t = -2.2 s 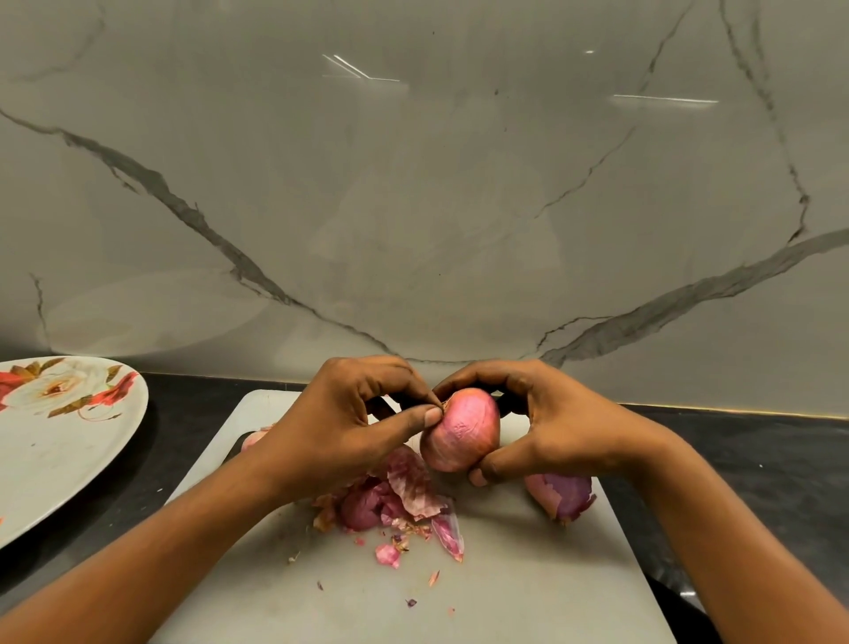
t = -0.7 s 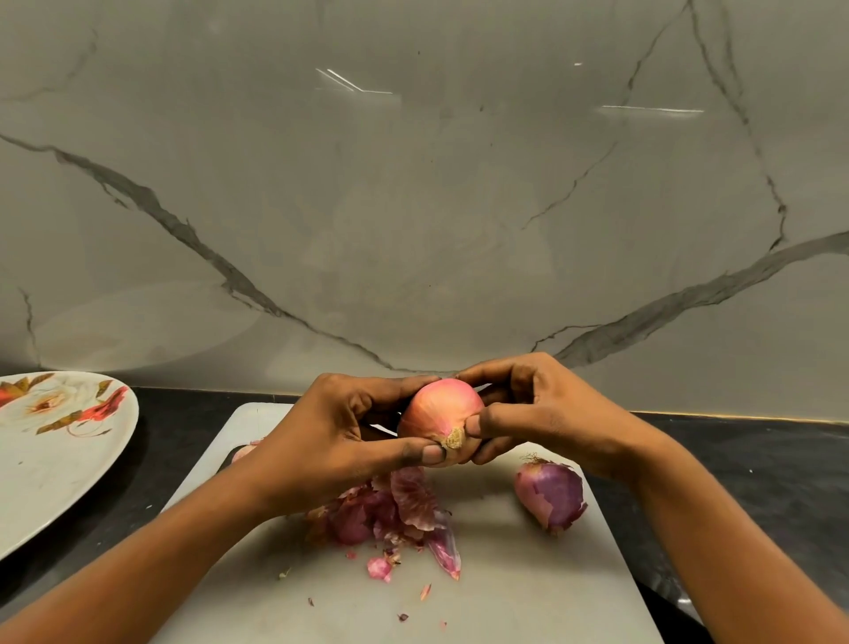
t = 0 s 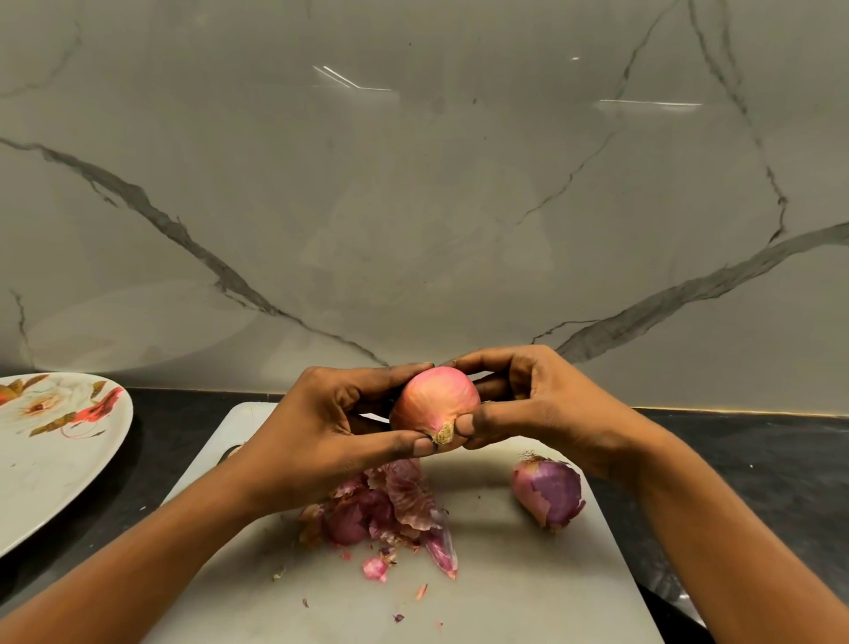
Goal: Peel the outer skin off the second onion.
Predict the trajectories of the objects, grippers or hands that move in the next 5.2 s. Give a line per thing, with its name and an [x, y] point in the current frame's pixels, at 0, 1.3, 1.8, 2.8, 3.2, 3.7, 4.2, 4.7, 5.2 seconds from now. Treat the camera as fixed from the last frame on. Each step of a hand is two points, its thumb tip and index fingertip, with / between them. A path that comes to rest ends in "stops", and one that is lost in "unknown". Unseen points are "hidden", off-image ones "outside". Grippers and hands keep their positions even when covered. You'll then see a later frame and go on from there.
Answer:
pinkish-red onion: [435, 408] [427, 405] [429, 409] [426, 415] [425, 409] [423, 408] [424, 399] [418, 415] [412, 395]
left hand: [425, 444]/[436, 365] [432, 456]/[435, 366] [432, 457]/[436, 371] [439, 466]/[424, 379] [435, 461]/[424, 375] [436, 461]/[424, 370] [433, 449]/[415, 361] [427, 431]/[419, 359] [422, 439]/[411, 354]
right hand: [464, 430]/[444, 376] [452, 426]/[433, 375] [458, 436]/[429, 382] [452, 440]/[429, 379] [456, 431]/[427, 376] [453, 439]/[430, 375] [465, 424]/[430, 367] [459, 422]/[438, 376] [457, 401]/[437, 377]

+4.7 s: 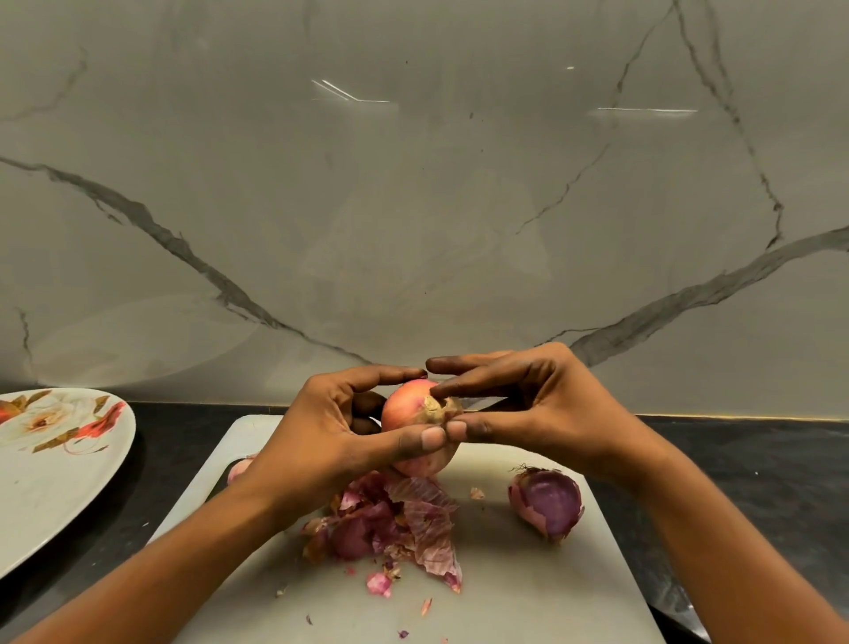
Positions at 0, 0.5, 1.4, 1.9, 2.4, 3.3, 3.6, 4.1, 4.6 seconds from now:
pinkish-red onion: [421, 426] [413, 407] [411, 406] [404, 393] [416, 407] [420, 409] [426, 418] [433, 433] [439, 445]
left hand: [430, 443]/[420, 370] [425, 451]/[412, 365] [416, 456]/[420, 365] [401, 444]/[414, 360] [409, 464]/[423, 358] [422, 456]/[423, 368] [421, 436]/[431, 381] [418, 445]/[429, 392] [420, 447]/[435, 404]
right hand: [461, 433]/[439, 387] [459, 412]/[438, 388] [456, 413]/[440, 382] [469, 396]/[458, 392] [456, 407]/[442, 366] [449, 414]/[445, 386] [455, 425]/[429, 374] [463, 423]/[449, 400] [483, 406]/[466, 405]

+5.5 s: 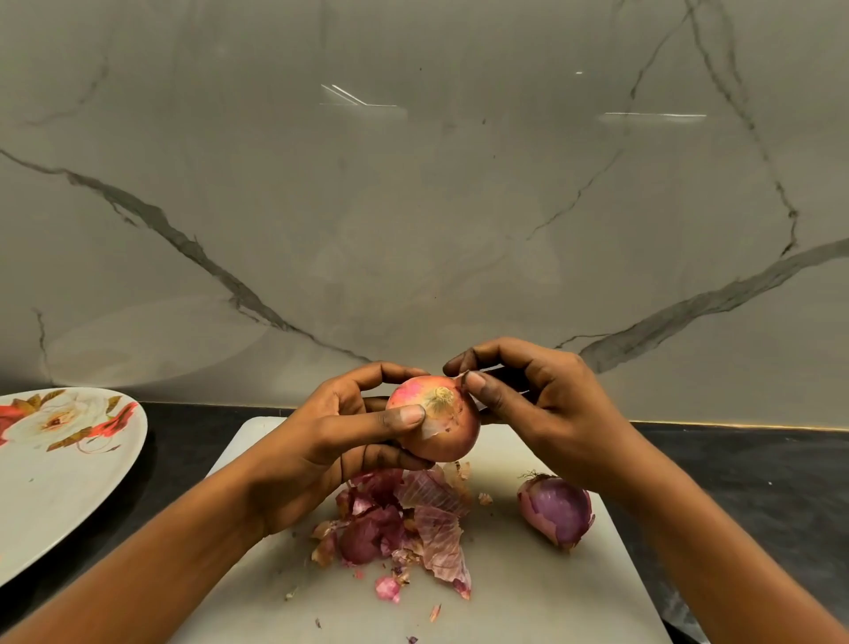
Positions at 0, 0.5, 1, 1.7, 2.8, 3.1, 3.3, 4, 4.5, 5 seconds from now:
pinkish-red onion: [434, 418] [428, 400] [430, 403] [425, 395] [411, 391] [423, 408] [427, 417] [418, 404] [398, 397] [400, 397]
left hand: [417, 420]/[425, 383] [405, 410]/[424, 361] [415, 420]/[426, 359] [406, 405]/[418, 356] [381, 379]/[421, 353] [405, 392]/[426, 367] [414, 401]/[431, 371] [391, 388]/[435, 362] [391, 405]/[427, 368] [423, 426]/[401, 357]
right hand: [478, 381]/[458, 374] [489, 396]/[480, 377] [463, 422]/[449, 378] [486, 399]/[459, 376] [479, 409]/[467, 391] [463, 413]/[449, 378] [461, 420]/[447, 389] [489, 411]/[461, 392] [498, 409]/[477, 408] [457, 417]/[450, 395]

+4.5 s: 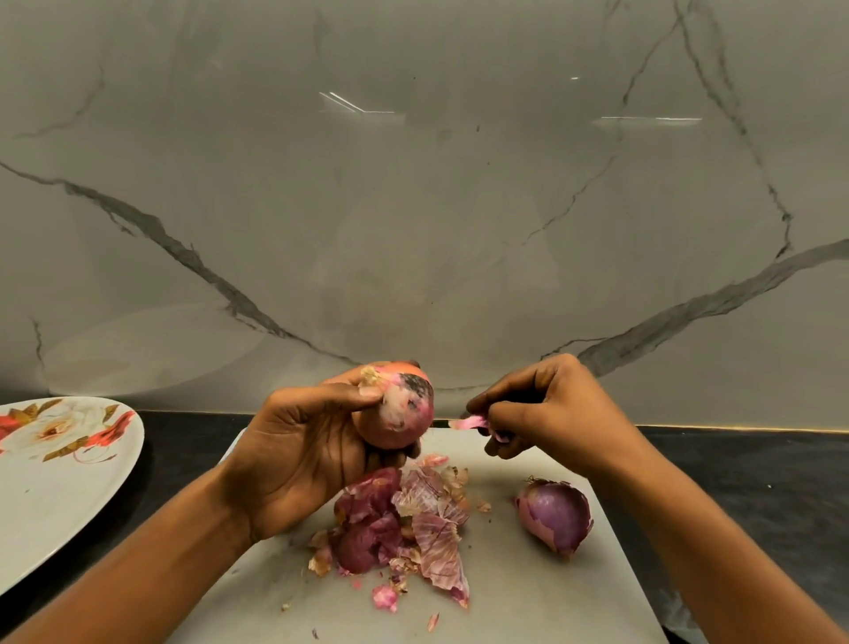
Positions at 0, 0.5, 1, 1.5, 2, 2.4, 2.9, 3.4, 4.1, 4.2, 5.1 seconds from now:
pinkish-red onion: [394, 405] [397, 404] [397, 410] [396, 396] [405, 397] [411, 408] [413, 426] [421, 426] [413, 409] [409, 408] [423, 424]
left hand: [387, 414]/[423, 375] [420, 434]/[398, 363] [435, 464]/[399, 367] [406, 438]/[393, 353] [401, 400]/[398, 353] [398, 397]/[410, 358] [416, 429]/[419, 373] [415, 422]/[422, 373] [396, 396]/[418, 363] [395, 395]/[416, 361] [417, 435]/[426, 376]
right hand: [496, 415]/[475, 414] [454, 424]/[447, 402] [457, 416]/[449, 406] [470, 398]/[472, 403] [470, 386]/[467, 429] [470, 389]/[457, 378] [447, 417]/[438, 393] [452, 399]/[443, 386] [486, 374]/[477, 391] [474, 386]/[469, 393] [452, 387]/[439, 382]

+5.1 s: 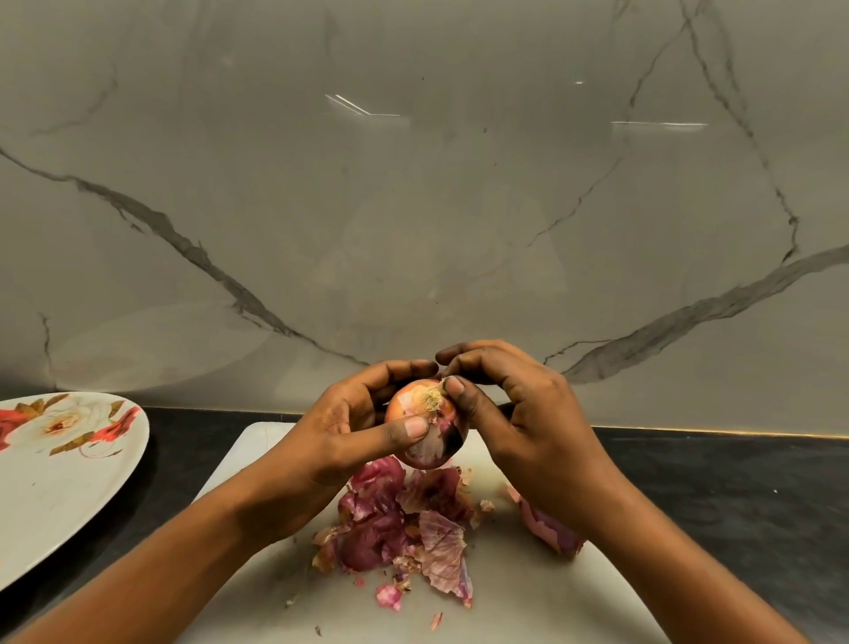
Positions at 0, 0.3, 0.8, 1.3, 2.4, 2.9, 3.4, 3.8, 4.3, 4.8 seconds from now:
pinkish-red onion: [427, 422] [424, 430] [418, 414] [424, 427] [428, 401] [434, 405] [426, 401] [419, 389] [435, 407] [441, 419]
left hand: [422, 433]/[431, 374] [423, 433]/[427, 377] [395, 399]/[420, 373] [398, 404]/[414, 370] [408, 391]/[423, 354] [415, 414]/[426, 360] [407, 400]/[419, 360] [389, 386]/[415, 351] [417, 431]/[430, 362] [424, 447]/[440, 376]
right hand: [457, 385]/[444, 381] [455, 385]/[446, 381] [466, 392]/[461, 364] [463, 391]/[444, 384] [454, 399]/[452, 371] [460, 427]/[451, 371] [476, 409]/[463, 384] [484, 412]/[471, 397] [464, 397]/[452, 375] [463, 426]/[452, 390]

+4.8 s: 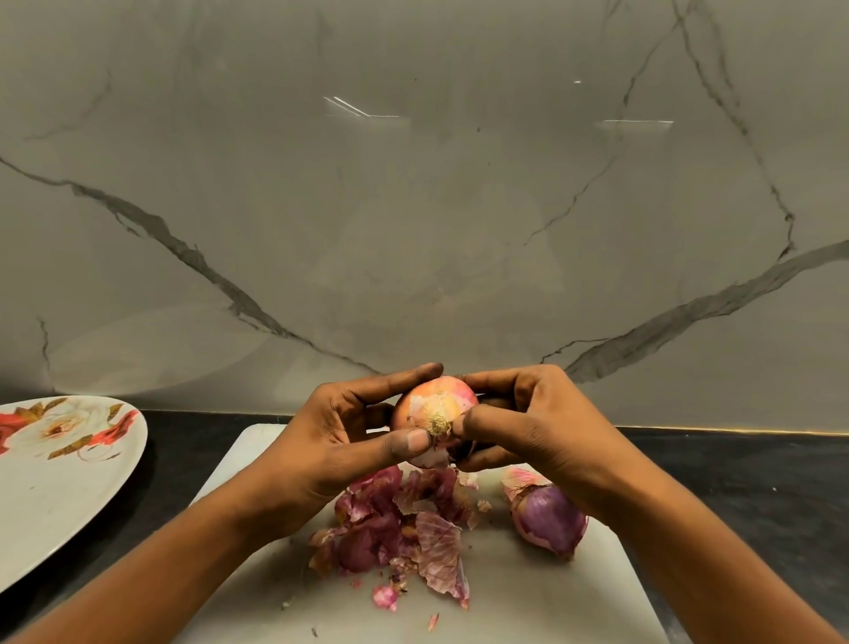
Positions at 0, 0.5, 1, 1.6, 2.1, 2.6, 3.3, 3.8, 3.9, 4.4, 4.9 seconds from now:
pinkish-red onion: [436, 420] [433, 419] [429, 409] [417, 390] [418, 387] [406, 372] [422, 426] [419, 431] [419, 429] [420, 401] [417, 397]
left hand: [419, 448]/[436, 377] [417, 443]/[434, 373] [408, 430]/[425, 367] [414, 421]/[411, 347] [406, 417]/[407, 344] [396, 387]/[395, 333] [404, 404]/[428, 382] [404, 414]/[427, 390] [405, 411]/[427, 386] [394, 391]/[416, 361] [391, 379]/[406, 355]
right hand: [459, 426]/[447, 390] [454, 422]/[442, 385] [469, 415]/[448, 375] [456, 411]/[457, 397] [469, 398]/[467, 397] [493, 386]/[492, 391] [456, 413]/[444, 389] [446, 411]/[437, 392] [450, 406]/[441, 388] [472, 379]/[465, 366] [458, 392]/[450, 364]

